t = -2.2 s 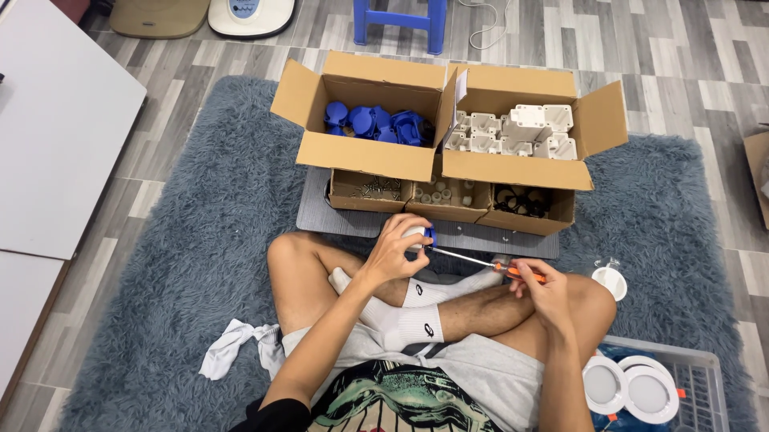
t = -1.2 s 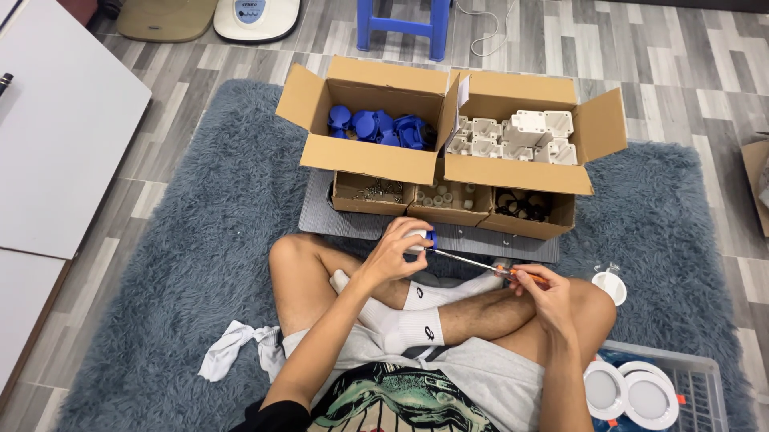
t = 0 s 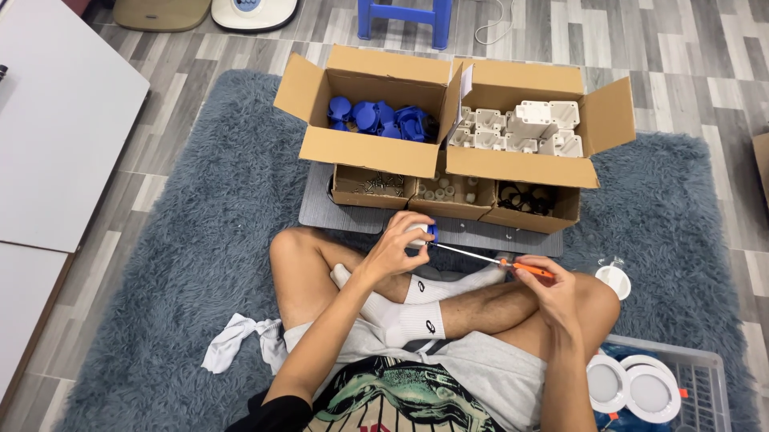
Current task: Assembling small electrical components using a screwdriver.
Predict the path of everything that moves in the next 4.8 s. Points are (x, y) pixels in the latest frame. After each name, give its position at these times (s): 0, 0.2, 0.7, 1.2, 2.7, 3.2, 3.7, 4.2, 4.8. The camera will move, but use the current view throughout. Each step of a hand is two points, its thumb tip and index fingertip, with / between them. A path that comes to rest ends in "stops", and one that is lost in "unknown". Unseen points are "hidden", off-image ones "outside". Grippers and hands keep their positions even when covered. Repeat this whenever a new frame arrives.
orange-handled screwdriver: (497, 262) (497, 264) (500, 265) (505, 267) hidden (444, 304) (441, 300) (439, 299) (445, 303)
blue socket with hinged lid: (433, 234) (433, 235) (433, 234) (430, 237) (430, 231) (431, 230) (425, 232) (420, 228) (430, 294)
left hand: (426, 248)/(431, 241) (426, 248)/(431, 241) (428, 247)/(431, 240) (432, 243)/(436, 233) (385, 192)/(384, 193) (418, 254)/(438, 230) (423, 252)/(434, 230) (424, 249)/(430, 226) (440, 311)/(432, 288)
right hand: (516, 271)/(519, 260) (527, 261)/(517, 259) (524, 265)/(518, 263) (533, 268)/(528, 264) (456, 284)/(449, 273) (434, 315)/(432, 301) (429, 310)/(431, 297) (427, 307)/(430, 295) (448, 281)/(437, 276)

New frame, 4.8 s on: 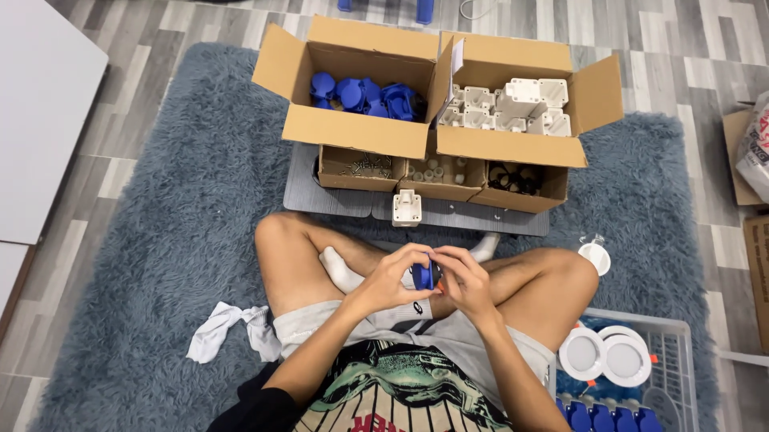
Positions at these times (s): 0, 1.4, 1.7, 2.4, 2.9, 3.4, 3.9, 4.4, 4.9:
orange-handled screwdriver: (440, 283) (430, 269) (433, 264) (437, 296) (437, 296) (437, 298) (428, 304) (424, 303) (425, 298)
blue socket with hinged lid: (424, 275) (378, 259) (371, 262) (367, 259) stops
left hand: (435, 291)/(427, 269) (364, 256)/(380, 240) (358, 253)/(378, 249) (377, 249)/(377, 252) (381, 251)/(374, 254) (382, 256)/(375, 258) (380, 249)/(376, 256) (377, 246)/(373, 251) (374, 245)/(370, 254)
right hand: (441, 261)/(431, 256) (422, 286)/(428, 269) (438, 277)/(438, 268) (447, 310)/(445, 296) (448, 310)/(446, 297) (447, 312)/(447, 291) (438, 316)/(433, 301) (434, 313)/(424, 306) (431, 313)/(427, 298)

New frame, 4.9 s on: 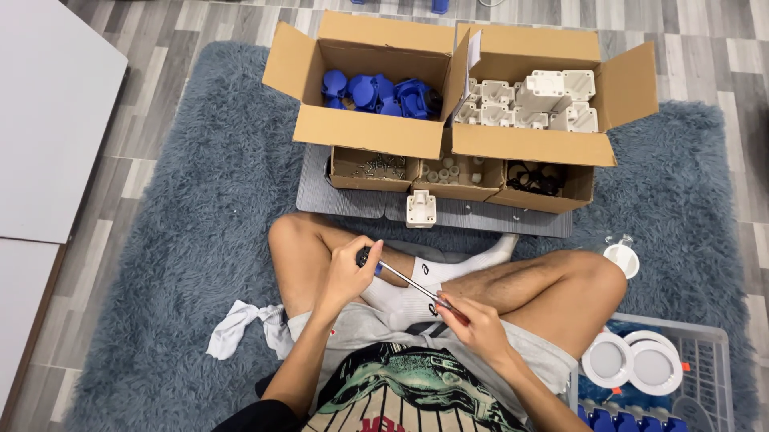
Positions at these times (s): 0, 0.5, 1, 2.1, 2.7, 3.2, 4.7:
orange-handled screwdriver: (434, 298) (429, 304) (429, 303) (427, 298) (418, 299) (419, 299) (424, 303)

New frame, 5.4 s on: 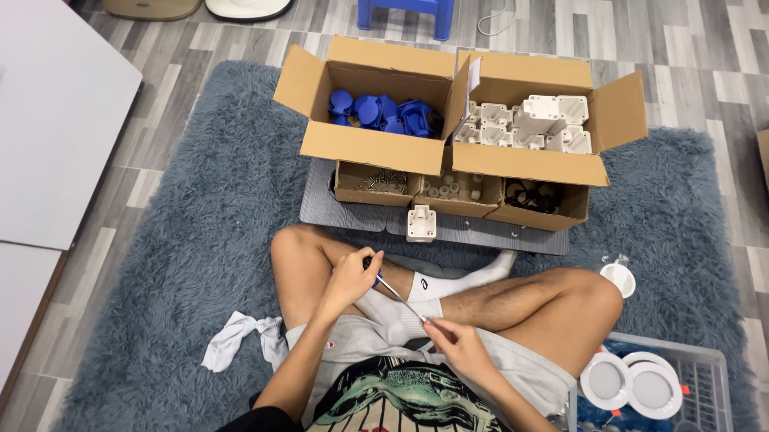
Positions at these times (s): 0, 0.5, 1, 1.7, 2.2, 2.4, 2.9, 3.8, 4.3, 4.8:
orange-handled screwdriver: (422, 318) (421, 315) (442, 269) (436, 272) stops
blue socket with hinged lid: (370, 268) (366, 263) (369, 268) (406, 287) (410, 297) (407, 301) (404, 302) (404, 305) (406, 310) (409, 301)
left hand: (379, 255)/(376, 269) (377, 254)/(374, 262) (388, 282)/(379, 254) (404, 269)/(420, 274) (403, 267)/(421, 291) (402, 268)/(417, 308) (403, 273)/(416, 308) (393, 272)/(414, 290) (402, 276)/(418, 307) (399, 274)/(423, 290)
right hand: (430, 327)/(422, 326) (432, 320)/(419, 327) (440, 287)/(445, 271) (400, 309)/(409, 268) (406, 309)/(414, 278) (428, 292)/(420, 283) (420, 300)/(420, 282) (433, 295)/(421, 284) (444, 290)/(430, 286) (403, 320)/(414, 285)

